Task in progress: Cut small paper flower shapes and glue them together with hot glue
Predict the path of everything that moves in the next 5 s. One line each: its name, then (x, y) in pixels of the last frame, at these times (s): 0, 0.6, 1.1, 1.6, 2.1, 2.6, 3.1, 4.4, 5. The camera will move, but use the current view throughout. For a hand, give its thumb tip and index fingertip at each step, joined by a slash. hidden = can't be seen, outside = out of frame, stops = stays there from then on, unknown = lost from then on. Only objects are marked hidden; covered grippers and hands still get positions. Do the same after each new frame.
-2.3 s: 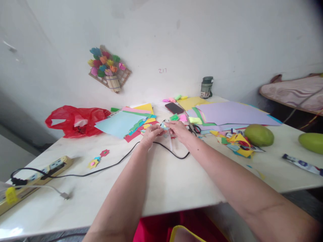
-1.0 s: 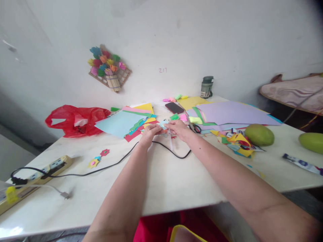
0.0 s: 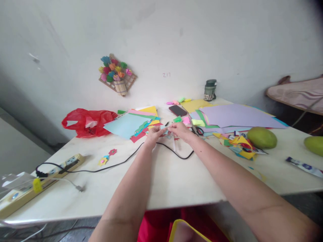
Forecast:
light blue paper flower with yellow center: (164, 128) (162, 128) (129, 134) (121, 141) (112, 148) stops
left hand: (167, 128)/(164, 133) (161, 125)/(160, 130) (129, 131)/(127, 135) unknown
right hand: (167, 129)/(168, 132) (166, 128)/(167, 131) (159, 137)/(161, 139) (160, 137)/(160, 140) (166, 135)/(158, 127) (164, 136)/(157, 127) (164, 126)/(159, 122) (165, 124)/(158, 124) (167, 121)/(159, 123)

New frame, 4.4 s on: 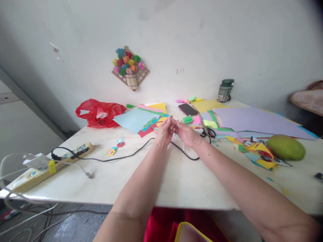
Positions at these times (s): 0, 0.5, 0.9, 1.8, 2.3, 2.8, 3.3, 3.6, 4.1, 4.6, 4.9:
left hand: (172, 118)/(172, 118) (171, 118)/(172, 118) (174, 122)/(174, 123) (173, 119)/(173, 123) (176, 121)/(177, 124) (178, 122)/(174, 126) (171, 119)/(170, 122) (172, 120)/(171, 123) (173, 121)/(173, 124) (176, 124)/(175, 127) (179, 124)/(180, 127)
right hand: (177, 121)/(169, 120) (179, 119)/(170, 120) (179, 120)/(174, 120) (178, 121)/(174, 119) (177, 122)/(175, 120) (178, 118)/(178, 119) (182, 116)/(184, 126) (176, 124)/(179, 126) (181, 121)/(190, 133) (179, 124)/(180, 128) (180, 123)/(180, 127)

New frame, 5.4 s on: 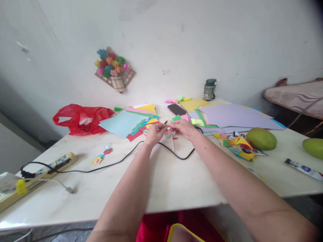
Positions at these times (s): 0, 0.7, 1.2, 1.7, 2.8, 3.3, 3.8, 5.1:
left hand: (167, 128)/(168, 129) (164, 130)/(166, 131) (163, 129)/(165, 128) (165, 123)/(164, 127) (163, 129)/(164, 130) (158, 124)/(159, 125) (159, 121)/(159, 127) (153, 121)/(153, 127)
right hand: (167, 125)/(170, 128) (165, 127)/(167, 131) (164, 126)/(165, 129) (167, 123)/(167, 126) (165, 127)/(168, 131) (169, 121)/(168, 125) (181, 115)/(179, 116) (162, 122)/(157, 121)

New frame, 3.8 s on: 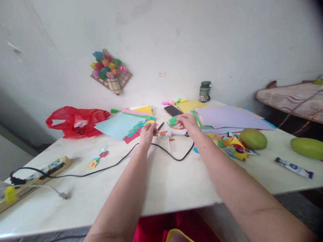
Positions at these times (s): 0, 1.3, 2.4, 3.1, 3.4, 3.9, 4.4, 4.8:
black pen: (160, 126) hidden (191, 118) (188, 116) (197, 120) stops
white hot glue gun: (176, 132) (176, 132) (176, 132) (176, 132) (174, 131) (174, 127) (174, 115) (174, 113)
left hand: (156, 123)/(155, 129) (149, 123)/(149, 129) (167, 119)/(168, 126) (161, 117)/(164, 120) (157, 118)/(159, 123) (151, 117)/(152, 123) (158, 121)/(157, 126) (142, 113)/(144, 122)
right hand: (177, 117)/(175, 118) (159, 123)/(154, 123) (196, 122)/(192, 117) (188, 118)/(187, 120) (182, 131)/(177, 128) (181, 131)/(174, 124) (177, 123)/(176, 122) (176, 120)/(173, 118)

